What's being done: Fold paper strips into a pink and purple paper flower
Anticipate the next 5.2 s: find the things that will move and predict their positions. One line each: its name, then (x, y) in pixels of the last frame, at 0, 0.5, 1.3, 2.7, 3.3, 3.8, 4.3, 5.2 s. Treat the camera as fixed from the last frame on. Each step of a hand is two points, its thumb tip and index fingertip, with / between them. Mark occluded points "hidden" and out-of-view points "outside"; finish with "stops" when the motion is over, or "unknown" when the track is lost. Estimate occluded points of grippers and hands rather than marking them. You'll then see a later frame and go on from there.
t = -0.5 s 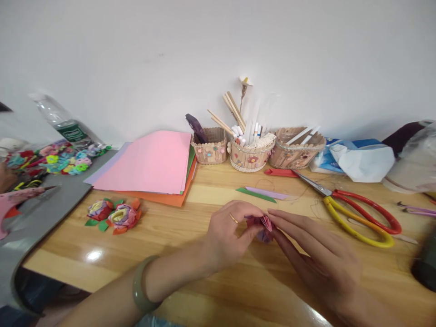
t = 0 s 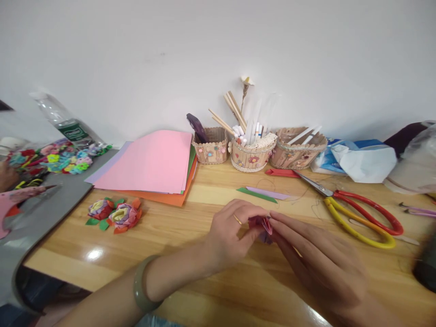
pink and purple paper flower: (264, 228) (265, 229) (266, 235) (266, 239) (269, 235) (268, 225) (260, 220) (251, 219)
left hand: (263, 226)/(271, 215) (265, 227)/(265, 218) (267, 224)/(260, 221) (263, 222)/(258, 221) (252, 199)/(262, 203) (277, 233)/(282, 219) (277, 233)/(280, 207) (245, 197)/(251, 206)
right hand: (279, 237)/(269, 223) (275, 229)/(272, 229) (269, 221)/(267, 223) (263, 220)/(263, 224) (276, 221)/(277, 224) (282, 215)/(278, 213) (271, 212)/(275, 228) (250, 222)/(254, 239)

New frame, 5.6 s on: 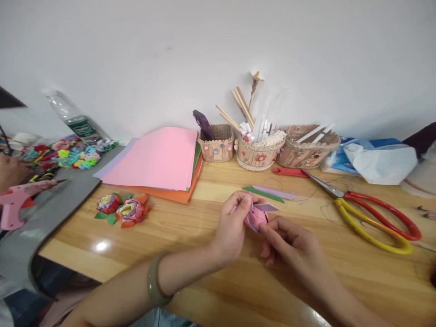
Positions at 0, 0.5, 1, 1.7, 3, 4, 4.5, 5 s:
pink and purple paper flower: (258, 218) (273, 224) (281, 220) (274, 218) (290, 210) (267, 212) (267, 219) (270, 218)
left hand: (251, 194)/(254, 205) (254, 196)/(264, 208) (272, 225)/(273, 215) (268, 218)/(274, 205) (267, 214)/(278, 192) (279, 226)/(269, 202) (282, 234)/(266, 214) (283, 222)/(269, 216)
right hand: (259, 224)/(265, 245) (257, 234)/(265, 205) (281, 217)/(274, 210) (272, 225)/(265, 201) (283, 216)/(285, 200) (283, 227)/(280, 211) (290, 236)/(278, 221) (300, 240)/(282, 222)

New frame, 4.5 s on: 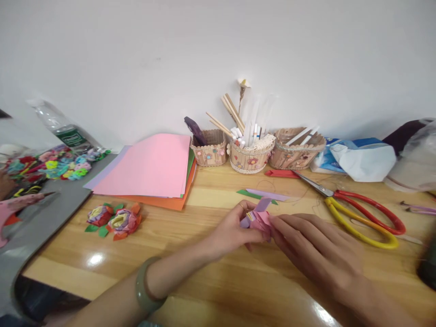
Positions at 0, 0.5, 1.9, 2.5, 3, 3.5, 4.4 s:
left hand: (275, 237)/(259, 217) (273, 225)/(262, 219) (263, 211)/(269, 218) (262, 227)/(270, 213) (256, 222)/(263, 214) (262, 229)/(264, 217) (259, 226)/(264, 224)
right hand: (282, 238)/(270, 225) (292, 242)/(273, 225) (269, 235)/(259, 221) (265, 228)/(261, 216) (262, 229)/(254, 207) (264, 223)/(260, 216) (267, 225)/(261, 217)

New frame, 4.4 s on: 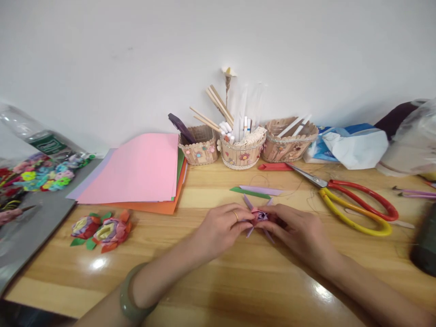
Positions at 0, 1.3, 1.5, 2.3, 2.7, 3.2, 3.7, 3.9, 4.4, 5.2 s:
pink and purple paper flower: (260, 218) (246, 228) (247, 233) (255, 241) (253, 241) (263, 244) (257, 234) (256, 234) (258, 235) (259, 251)
left hand: (252, 225)/(258, 222) (245, 208)/(248, 207) (247, 213)/(248, 211) (255, 223)/(253, 215) (255, 225)/(250, 225) (257, 229)/(253, 228) (254, 230)/(257, 235) (253, 229)/(256, 230) (255, 231)/(258, 232) (263, 233)/(248, 218)
right hand: (261, 222)/(254, 215) (257, 240)/(242, 228) (256, 246)/(241, 233) (263, 223)/(251, 215) (267, 228)/(257, 220) (265, 230)/(259, 224) (266, 232)/(257, 229) (267, 231)/(257, 227) (266, 231)/(256, 228) (254, 221)/(259, 229)

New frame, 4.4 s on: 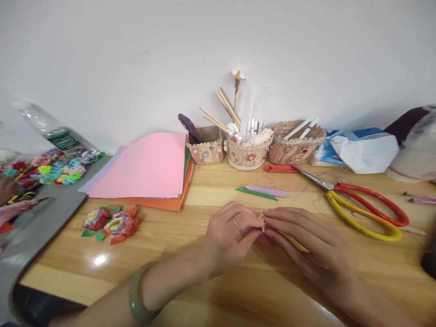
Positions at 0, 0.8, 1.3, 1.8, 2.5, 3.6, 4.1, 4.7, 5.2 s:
pink and purple paper flower: (264, 233) (265, 249) (261, 247) (255, 243) (258, 240) (257, 231) (258, 228) (267, 238) (270, 243)
left hand: (261, 229)/(265, 230) (269, 231)/(254, 217) (268, 226)/(254, 219) (252, 221)/(257, 221) (258, 218)/(256, 218) (248, 202)/(243, 211) (249, 201)/(243, 208) (258, 208)/(248, 212) (268, 228)/(261, 220)
right hand: (273, 229)/(263, 225) (260, 220)/(265, 228) (260, 219)/(260, 225) (261, 223)/(258, 226) (269, 224)/(266, 230) (284, 246)/(264, 237) (287, 245)/(265, 240) (268, 213)/(265, 213) (266, 222)/(259, 217)

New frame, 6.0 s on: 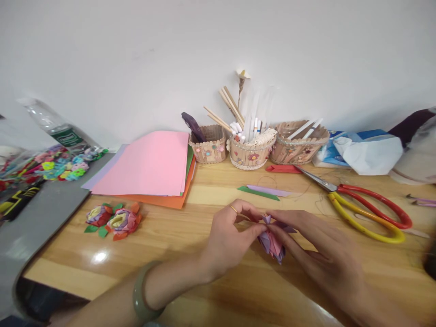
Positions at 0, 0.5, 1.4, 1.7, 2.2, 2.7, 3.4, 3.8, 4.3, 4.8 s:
pink and purple paper flower: (272, 240) (268, 231) (268, 237) (266, 245) (260, 241) (262, 238) (263, 239) (270, 241) (264, 228) (263, 223)
left hand: (265, 223)/(259, 218) (265, 226)/(265, 226) (269, 226)/(266, 227) (266, 220)/(259, 219) (257, 219)/(259, 221) (261, 219)/(257, 219) (261, 224)/(256, 221) (263, 210)/(261, 214) (259, 210)/(256, 215) (252, 203)/(252, 210)
right hand: (278, 227)/(269, 218) (278, 230)/(268, 224) (278, 227)/(279, 230) (266, 220)/(264, 222) (263, 220)/(256, 218) (262, 218)/(259, 220) (264, 223)/(261, 226) (269, 220)/(264, 222) (277, 231)/(264, 226) (288, 236)/(267, 225)

